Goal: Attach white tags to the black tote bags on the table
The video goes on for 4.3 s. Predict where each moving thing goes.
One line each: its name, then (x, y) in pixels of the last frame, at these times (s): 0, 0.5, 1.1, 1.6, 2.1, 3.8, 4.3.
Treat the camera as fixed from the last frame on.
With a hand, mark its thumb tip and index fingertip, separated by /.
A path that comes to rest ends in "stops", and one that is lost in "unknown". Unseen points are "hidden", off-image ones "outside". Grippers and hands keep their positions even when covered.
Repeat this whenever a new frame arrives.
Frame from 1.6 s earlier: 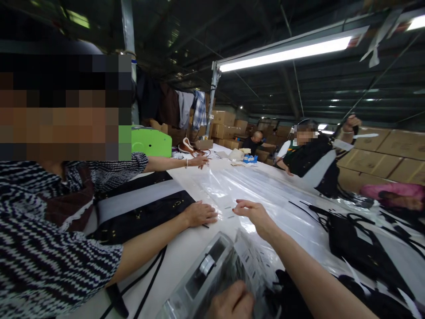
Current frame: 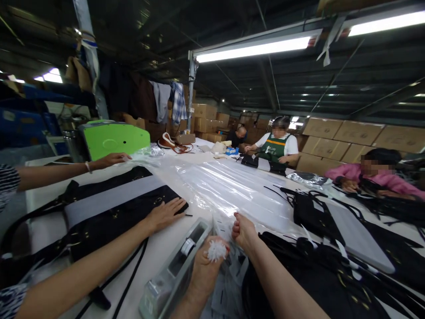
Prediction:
left hand: (227, 248)/(227, 248) (219, 259)/(211, 238) outside outside (321, 272)/(328, 274) (321, 272)/(324, 268) (352, 288)/(352, 291)
right hand: (236, 210)/(232, 213) (249, 194)/(244, 196) outside outside (418, 311)/outside (318, 274)/(320, 278) outside

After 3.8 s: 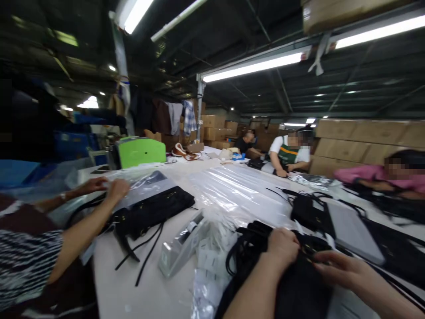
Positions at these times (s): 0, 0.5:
white paper hang tag: (340, 303) outside
left hand: (290, 245)/(295, 243) (306, 251)/(305, 252)
right hand: (285, 243)/(288, 248) (350, 296)/(337, 282)

